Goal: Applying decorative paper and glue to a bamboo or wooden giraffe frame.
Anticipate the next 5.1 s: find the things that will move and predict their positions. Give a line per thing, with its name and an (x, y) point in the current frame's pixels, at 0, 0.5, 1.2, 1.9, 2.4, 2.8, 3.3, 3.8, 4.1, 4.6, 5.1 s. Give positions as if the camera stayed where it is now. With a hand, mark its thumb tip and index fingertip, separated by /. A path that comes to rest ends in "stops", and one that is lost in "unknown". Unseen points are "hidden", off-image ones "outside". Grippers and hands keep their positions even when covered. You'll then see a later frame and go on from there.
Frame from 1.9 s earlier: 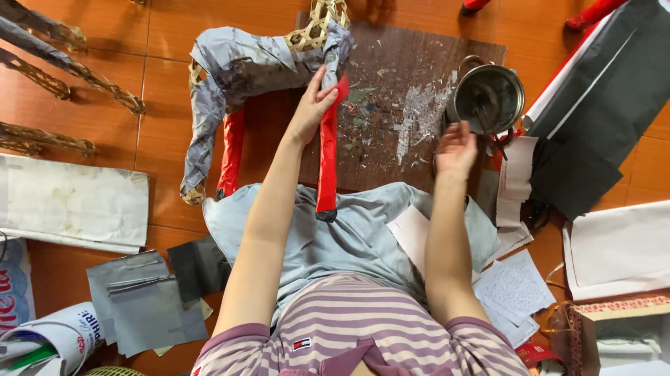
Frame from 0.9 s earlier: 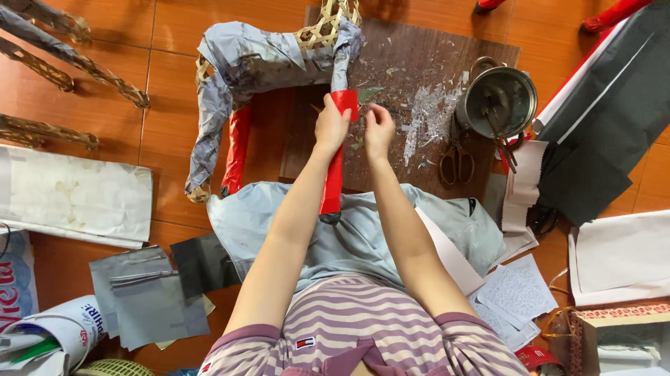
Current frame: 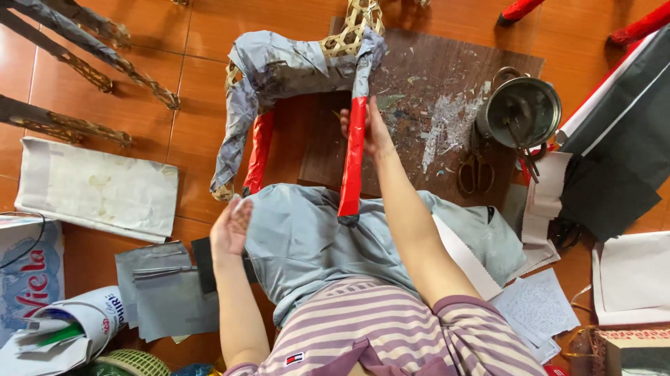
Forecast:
bamboo giraffe frame covered in paper: (295, 73) (374, 78) (402, 114) stops
black paper sheet: (609, 198) (609, 198) (609, 198) (617, 191) (615, 194) (623, 196) (645, 165) (620, 203) (347, 229) (217, 254) (321, 197)
black paper sheet: hidden hidden hidden hidden hidden hidden hidden hidden hidden (383, 218) (300, 220)
red paper strip: (356, 136) (427, 133) (474, 107) stops
left hand: (228, 202)/(238, 194) (264, 162)/(268, 154) (334, 216)/(334, 212) (338, 221)/(342, 219) (340, 215)/(343, 215) (345, 209)/(348, 208) (355, 210)/(357, 206) (399, 216)/(397, 205) (417, 217)/(398, 167) (380, 226)/(366, 183) (278, 236)/(273, 219)
right hand: (370, 98)/(351, 107) (437, 177)/(418, 176) (565, 201)/(558, 208) (592, 196)/(603, 204) (600, 202)/(615, 201) (615, 196)/(618, 213) (650, 193)/(668, 187) outside (491, 208)/(485, 198) (405, 217)/(396, 211) (434, 203)/(436, 195)

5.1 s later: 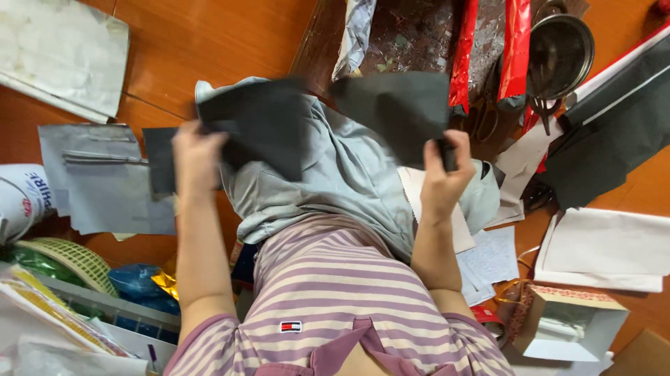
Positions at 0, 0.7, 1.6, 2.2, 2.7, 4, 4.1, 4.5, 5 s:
bamboo giraffe frame covered in paper: (419, 21) (419, 21) (419, 21) (419, 21) (419, 21) (428, 14) (430, 11) (432, 11) (437, 9)
black paper sheet: (398, 113) (407, 111) (345, 115) (350, 93) (342, 74) (369, 94) (372, 94) (373, 100) (357, 99)
black paper sheet: (256, 125) (194, 161) stops
left hand: (225, 139)/(221, 116) (169, 161)/(134, 155) (326, 115)/(324, 104) (316, 86)/(335, 90) (310, 69)/(339, 67) (364, 66)/(357, 49) (366, 69)/(358, 50) (371, 79)/(366, 63) (351, 72)/(369, 77)
right hand: (426, 143)/(433, 135) (441, 131)/(447, 120) (378, 122)/(373, 116) (383, 100)/(391, 84) (366, 102)/(364, 94) (370, 62)/(376, 74) (389, 67)/(388, 77) (361, 108)/(374, 83) (359, 48)/(388, 14)

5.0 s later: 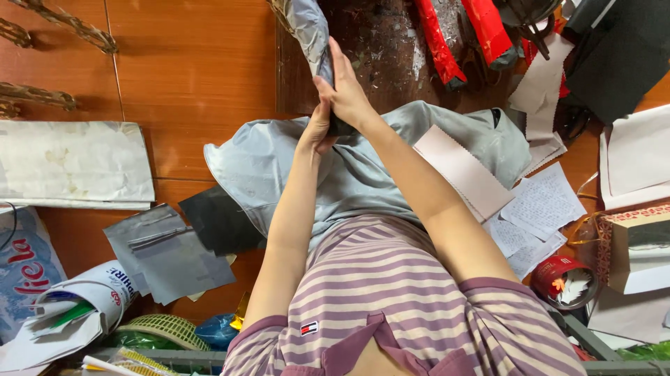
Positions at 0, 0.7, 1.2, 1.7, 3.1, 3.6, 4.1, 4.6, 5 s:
bamboo giraffe frame covered in paper: (366, 16) (363, 26) (361, 6) outside outside outside outside outside (367, 0)
black paper sheet: (337, 120) (334, 121) (331, 125) (326, 136) (330, 137) (341, 134) (351, 132) stops
long red paper strip with white back: (464, 173) (464, 173) (464, 184) (470, 191) (429, 128) (370, 141) (385, 103) stops
left hand: (322, 99)/(345, 92) (337, 106)/(338, 93) (331, 114)/(332, 94) (326, 124)/(330, 104) (334, 110)/(322, 83) (293, 98)/(304, 92) (320, 112)/(325, 117) (333, 119)/(327, 109) (333, 112)/(344, 103)
right hand: (318, 78)/(332, 36) (356, 146)/(345, 141) (432, 153)/(445, 136) (467, 159)/(470, 155) (430, 89)/(424, 71) (341, 122)/(326, 109) (382, 123)/(378, 140) (372, 110)/(371, 106) (372, 109)/(371, 99)

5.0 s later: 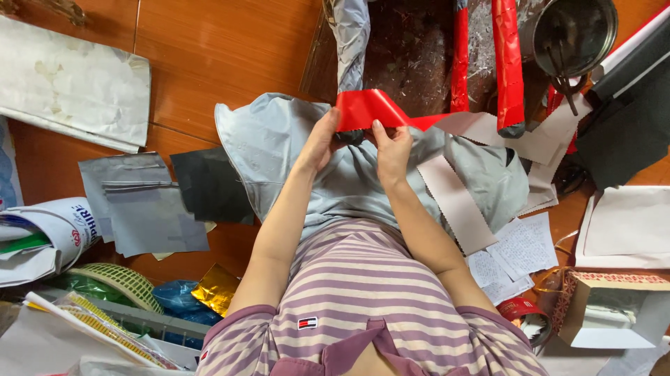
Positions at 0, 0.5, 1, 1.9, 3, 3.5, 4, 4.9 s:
bamboo giraffe frame covered in paper: (408, 16) (415, 7) outside (415, 3) outside outside outside outside
black paper sheet: (350, 137) (351, 147) (352, 156) stops
long red paper strip with white back: (403, 118) (406, 114) (382, 131) (389, 99) (291, 83) (433, 81) (385, 84) (358, 13)
left hand: (337, 112)/(349, 105) (345, 115)/(354, 111) (331, 123)/(305, 98) (362, 112)/(358, 97) (282, 65)/(230, 47) (381, 92)/(364, 51) (369, 104)/(346, 74) (376, 27)/outside
right hand: (376, 120)/(377, 110) (350, 120)/(374, 96) (339, 112)/(339, 105) (375, 101)/(374, 98) (339, 100)/(356, 75) (387, 91)/(378, 94) (376, 87)/(369, 85) (359, 73)/(363, 59)

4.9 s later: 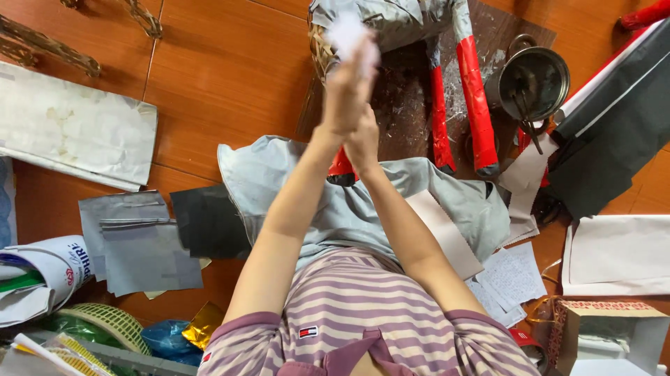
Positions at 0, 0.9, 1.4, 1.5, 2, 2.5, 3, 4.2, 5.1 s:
bamboo giraffe frame covered in paper: (393, 29) (396, 41) (391, 34) (387, 36) (376, 44) (390, 39) (390, 41) outside outside
black paper sheet: (341, 180) (341, 180) (341, 180) (341, 180) (341, 180) (341, 180) (341, 180) (355, 114) (391, 154)
long red paper strip with white back: (345, 63) (372, 120) (335, 124) (327, 128) (326, 141) (336, 143) (340, 145) (342, 58) (412, 79)
left hand: (361, 73)/(351, 39) (360, 127)/(341, 105) (362, 127)/(340, 99) (351, 122)/(320, 94) (343, 85)/(328, 69) (343, 102)/(343, 81) (344, 98)/(345, 71) (323, 72)/(315, 56) (309, 114)/(285, 71)
right hand: (349, 111)/(353, 100) (418, 110)/(431, 96) (359, 76)/(339, 88) (361, 79)/(341, 84) (357, 114)/(337, 114) (348, 130)/(339, 127) (348, 130)/(339, 130) (363, 72)/(350, 67) (385, 121)/(375, 86)

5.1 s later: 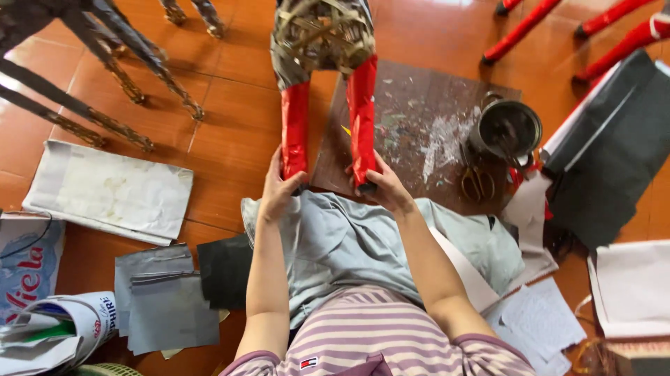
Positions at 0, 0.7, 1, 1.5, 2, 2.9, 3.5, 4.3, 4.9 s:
bamboo giraffe frame covered in paper: (327, 47) (338, 107) stops
black paper sheet: (365, 189) (384, 196) stops
long red paper strip with white back: (362, 125) (384, 145) stops
red paper strip with white back: (466, 269) (466, 269) (466, 269) (465, 274) (444, 261) (439, 264) (430, 226) (443, 162) (395, 168)
dark glue brush: (510, 155) (510, 155) (510, 155) (510, 155) (510, 155) (510, 155) (510, 155) (510, 155) (523, 134)
left hand: (305, 173)/(286, 143) (307, 223)/(307, 226) (340, 249)/(343, 245) (405, 274)/(422, 256) (357, 216)/(365, 212) (411, 272)/(405, 269) (395, 236)/(401, 237) (390, 221)/(388, 204) (371, 211)/(367, 206)
right hand: (367, 171)/(358, 147) (439, 222)/(436, 226) (472, 255)/(464, 258) (415, 278)/(418, 281) (435, 284)/(432, 278) (415, 263)/(412, 272) (454, 204)/(453, 210) (463, 132)/(486, 116) (511, 161)/(512, 159)

